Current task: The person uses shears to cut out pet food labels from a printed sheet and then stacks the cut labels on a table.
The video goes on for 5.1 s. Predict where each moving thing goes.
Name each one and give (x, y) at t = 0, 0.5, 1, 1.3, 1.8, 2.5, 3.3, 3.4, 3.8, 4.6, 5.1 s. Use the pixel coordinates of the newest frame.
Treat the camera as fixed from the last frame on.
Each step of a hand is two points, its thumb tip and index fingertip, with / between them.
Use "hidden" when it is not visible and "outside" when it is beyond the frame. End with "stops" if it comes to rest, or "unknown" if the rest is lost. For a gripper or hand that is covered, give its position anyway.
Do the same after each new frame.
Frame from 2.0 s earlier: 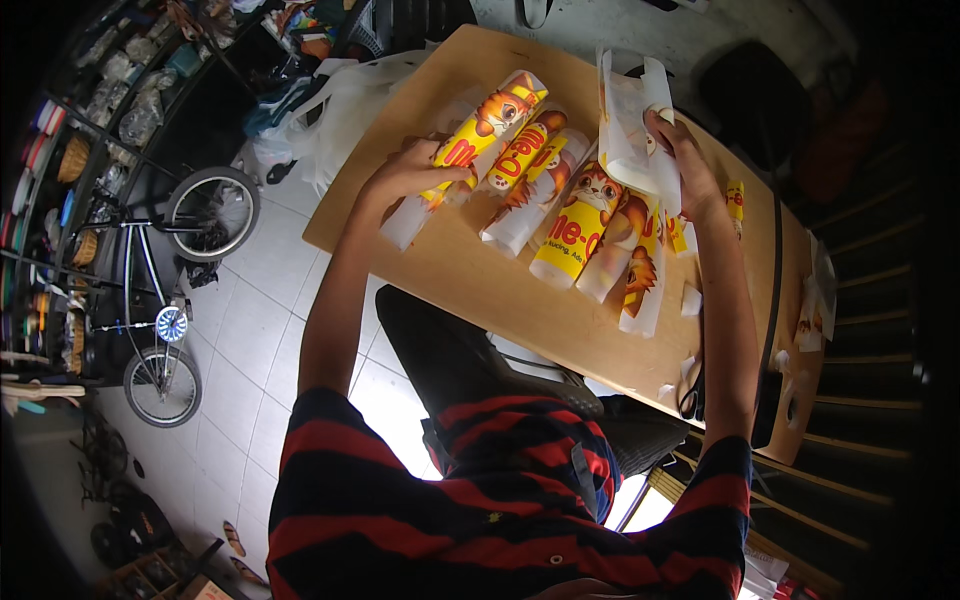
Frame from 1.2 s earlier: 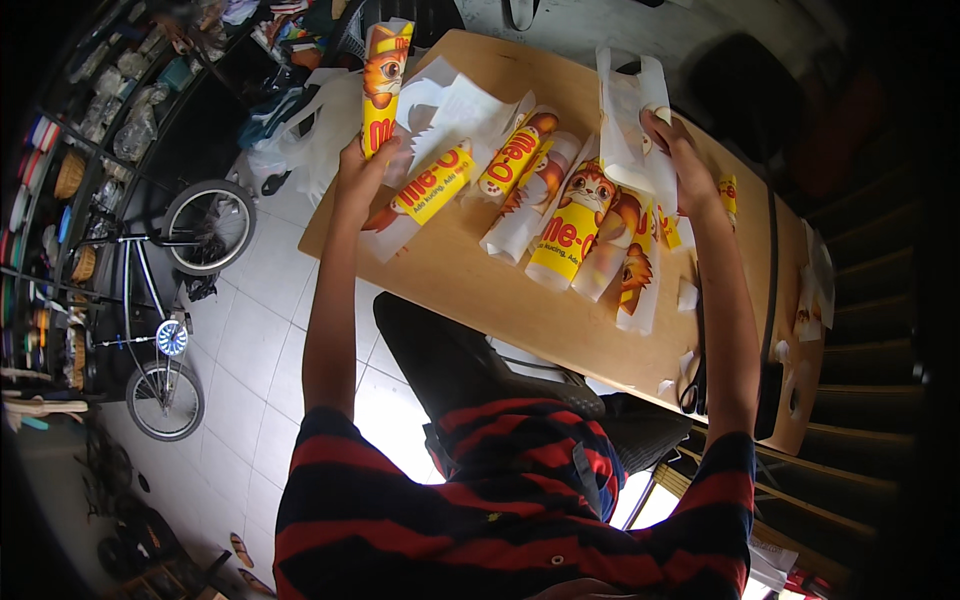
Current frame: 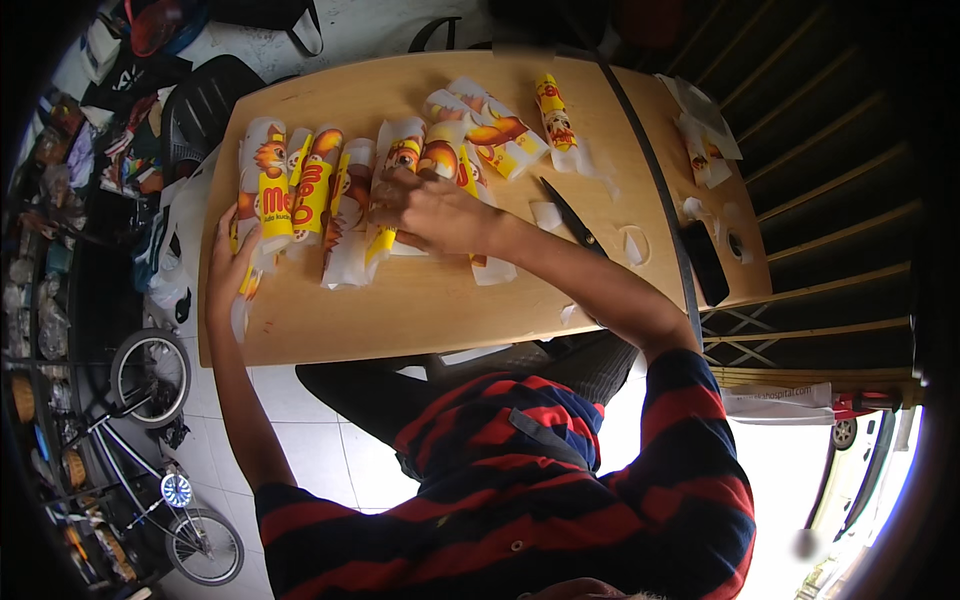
large Me-O cat label sheet: (396, 187) (406, 66) (451, 57) (390, 137) (371, 156) stops
small rolled Me-O label: (558, 120) (558, 120) (558, 120) (558, 120) (558, 120) (541, 118) (517, 130) stops
small white-backed label piece: hidden hidden hidden hidden hidden hidden (686, 136) (697, 142) (756, 132) (747, 128) (702, 134)
left hand: (255, 227)/(234, 206) (249, 225)/(233, 205) (241, 215)/(229, 203) (220, 208)/(222, 203) (209, 215)/(196, 209) (422, 278)/(416, 228) (383, 312)/(378, 289) (385, 313)/(382, 290) (396, 300)/(393, 286) (401, 303)/(393, 295) (400, 303)/(395, 294)
right hand: (398, 235)/(374, 216) (455, 41)/(438, 30) (491, 14)/(482, 5) (394, 115)/(372, 87) (471, 128)/(478, 77) (512, 106)/(529, 75) (690, 163)/(704, 150) (702, 164)/(709, 153) (757, 157)/(763, 150) (739, 158)/(745, 150) (706, 161)/(721, 150)

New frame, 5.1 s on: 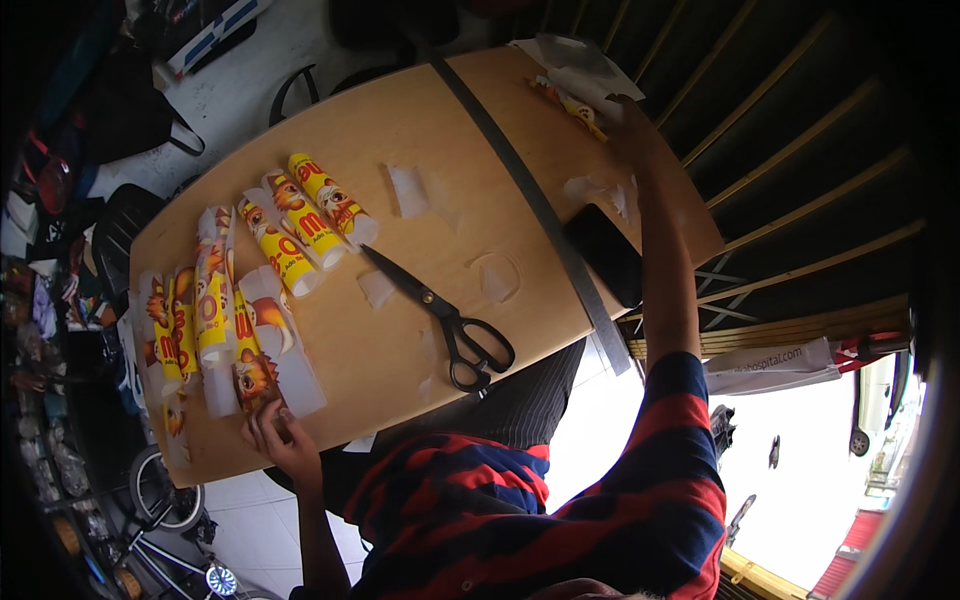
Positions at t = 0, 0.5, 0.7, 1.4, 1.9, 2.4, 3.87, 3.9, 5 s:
curled white-backed Me-O label: (306, 219) (306, 219) (306, 219) (306, 219) (306, 219) (306, 219) (309, 204) (310, 201) (323, 197)
small rolled Me-O label: (333, 198) (333, 198) (333, 198) (333, 198) (333, 198) (333, 198) (333, 198) (333, 198) (389, 100)
small orange and yellow label cutout: (570, 108) (570, 108) (578, 100) (687, 56) (635, 91) (584, 128) stops
left hand: (282, 411)/(277, 403) (283, 411)/(279, 404) (284, 411)/(279, 402) (280, 415)/(271, 405) (292, 409)/(280, 399) (326, 406)/(287, 382) (282, 424)/(259, 406) (278, 425)/(257, 407) (239, 394)/(206, 380)
right hand: (602, 120)/(619, 100) (599, 115)/(607, 102) (616, 105)/(617, 98) (698, 72)/(688, 63) (615, 150)/(614, 115) (454, 153)/(460, 126) (319, 223)/(341, 193) (321, 220)/(342, 191) (413, 120)/(426, 95)

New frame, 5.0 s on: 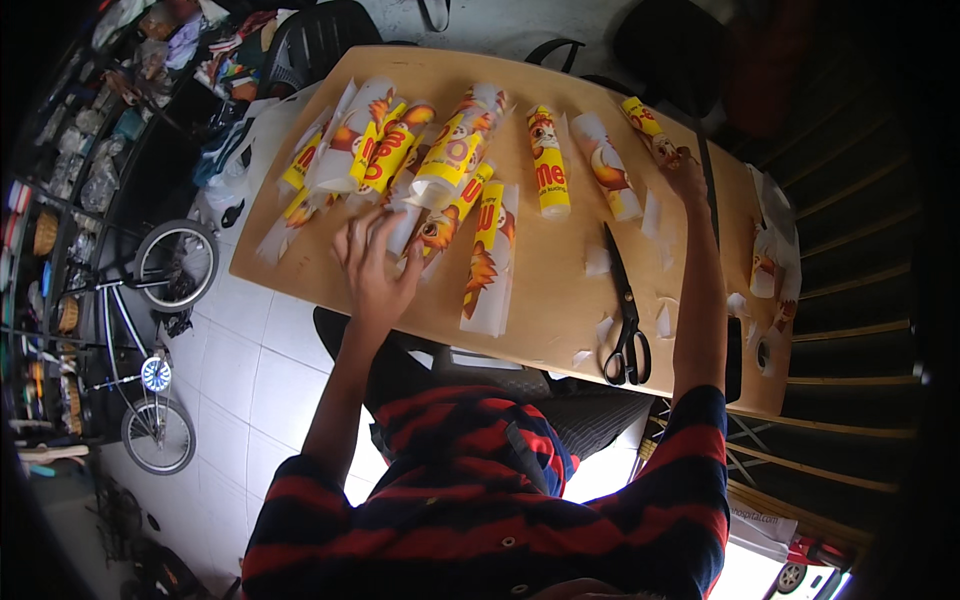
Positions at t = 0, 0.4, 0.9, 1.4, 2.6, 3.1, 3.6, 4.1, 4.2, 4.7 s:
large Me-O cat label sheet: (456, 147) (449, 138) (336, 106) (337, 117) (294, 140) (287, 142) (454, 163) (437, 171) stops
small rolled Me-O label: (653, 132) (583, 125) (522, 163) hidden hidden hidden hidden hidden hidden hidden
left hand: (420, 245)/(403, 209) (417, 155)/(406, 132) (289, 128)/(282, 118) (267, 146)/(258, 142) (248, 164)/(236, 166) (334, 184)/(317, 178) (485, 236)/(484, 207) (296, 200)/(284, 190) (292, 202)/(286, 194) (322, 192)/(306, 173)
right hand: (659, 160)/(676, 151) (599, 156)/(616, 139) (540, 187)/(565, 172) (444, 179)/(459, 146) (527, 109)/(504, 94) (536, 174)/(505, 155) (535, 194)/(518, 163) (623, 291)/(615, 267) (629, 306)/(623, 284) (667, 350)/(663, 335)

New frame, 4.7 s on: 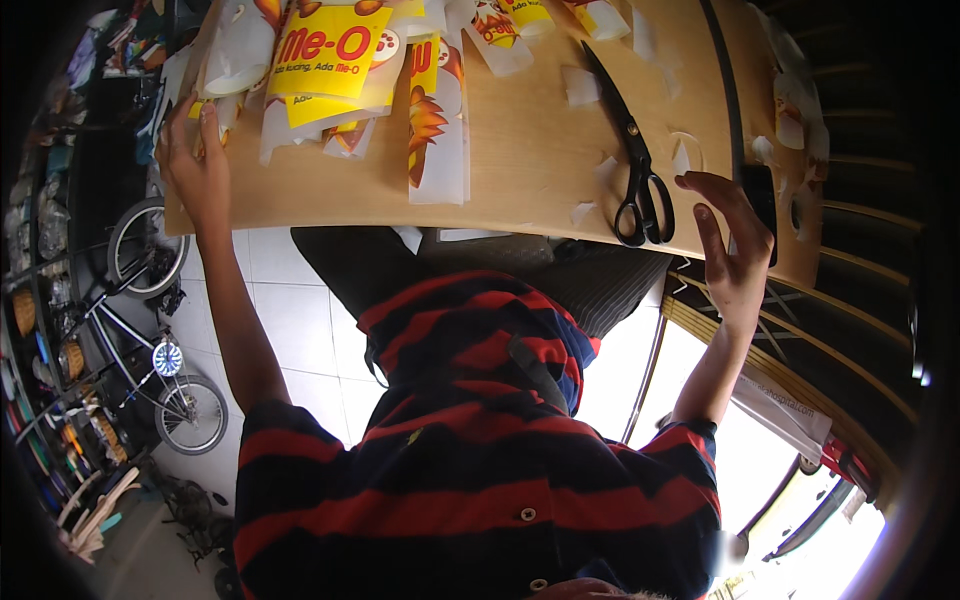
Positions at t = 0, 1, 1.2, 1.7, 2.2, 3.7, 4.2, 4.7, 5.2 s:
curled Me-O label with orange tail: hidden (269, 141) (269, 141) (269, 141) (269, 141) (345, 162) (192, 199) (150, 54) outside
left hand: (216, 105)/(198, 94) (215, 194)/(210, 188) (220, 192)/(215, 191) (230, 196)/(220, 188) (247, 195)/(241, 173) (241, 218)/(245, 211) (183, 195)/(194, 188) (132, 60)/(155, 44) outside
right hand: (697, 203)/(689, 183) (241, 11)/(265, 5) (205, 24)/(229, 12) (146, 77)/(191, 47) (117, 229)/(139, 203) (329, 169)/(340, 167) (168, 222)/(174, 220) (119, 78)/(153, 43) outside

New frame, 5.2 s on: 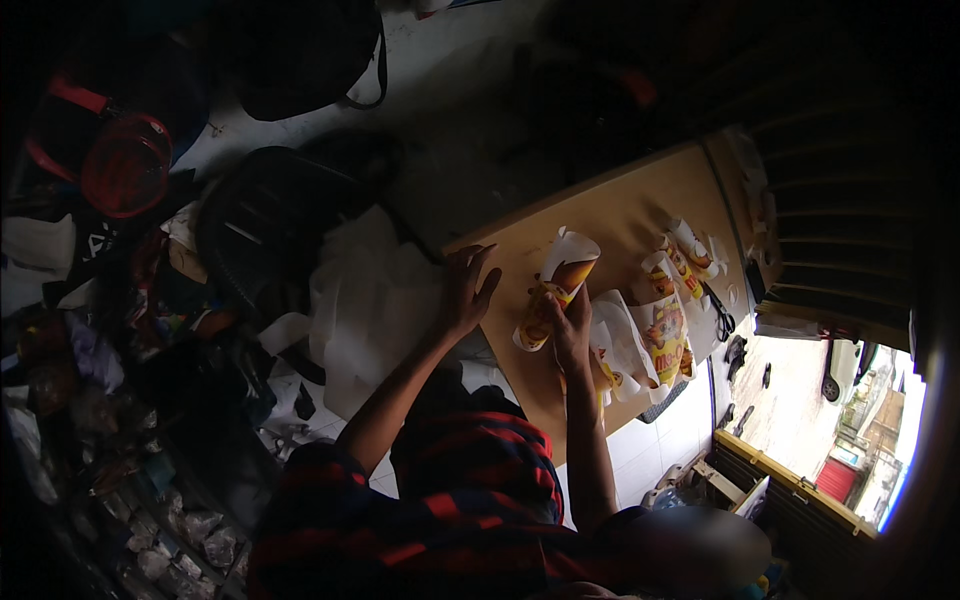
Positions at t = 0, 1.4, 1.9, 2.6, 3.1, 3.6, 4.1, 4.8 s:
curled Me-O label with orange tail: (555, 289) (577, 279) (648, 303) (702, 283) (701, 270) stops
left hand: (497, 274)/(495, 248) (492, 251)/(481, 245) (483, 243)/(467, 239) (582, 191)/(583, 188) (550, 151)/(551, 150) (550, 224)/(550, 220) (521, 247)/(522, 245) (532, 236)/(528, 236)
right hand: (546, 296)/(554, 278) (569, 256)/(578, 252) (654, 282)/(667, 279) (670, 242)/(691, 233) (594, 151)/(599, 137) (612, 151)/(618, 144) (657, 144)/(657, 148) (637, 142)/(633, 142)

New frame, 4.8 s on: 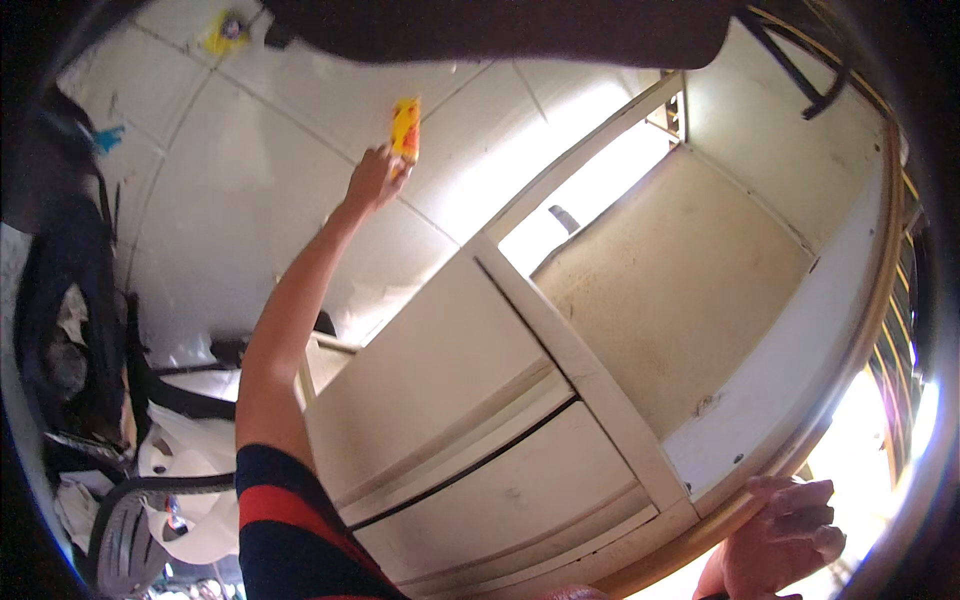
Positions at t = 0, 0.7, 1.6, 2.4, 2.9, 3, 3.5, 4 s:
cut-out cat face label: (405, 132) (749, 404) outside (618, 553) (613, 521) (617, 513) (657, 465) (710, 457)
left hand: (400, 169)/(390, 166) (602, 437)/(640, 439) outside (602, 565)/(604, 554) (609, 526)/(608, 515) (612, 519)/(611, 508) (651, 470)/(646, 457) (701, 463)/(698, 447)
right hand: outside/(819, 543) (802, 493)/(870, 451) outside outside (642, 599)/outside (646, 594)/(647, 596) (694, 559)/(703, 551) (706, 457)/(702, 445)

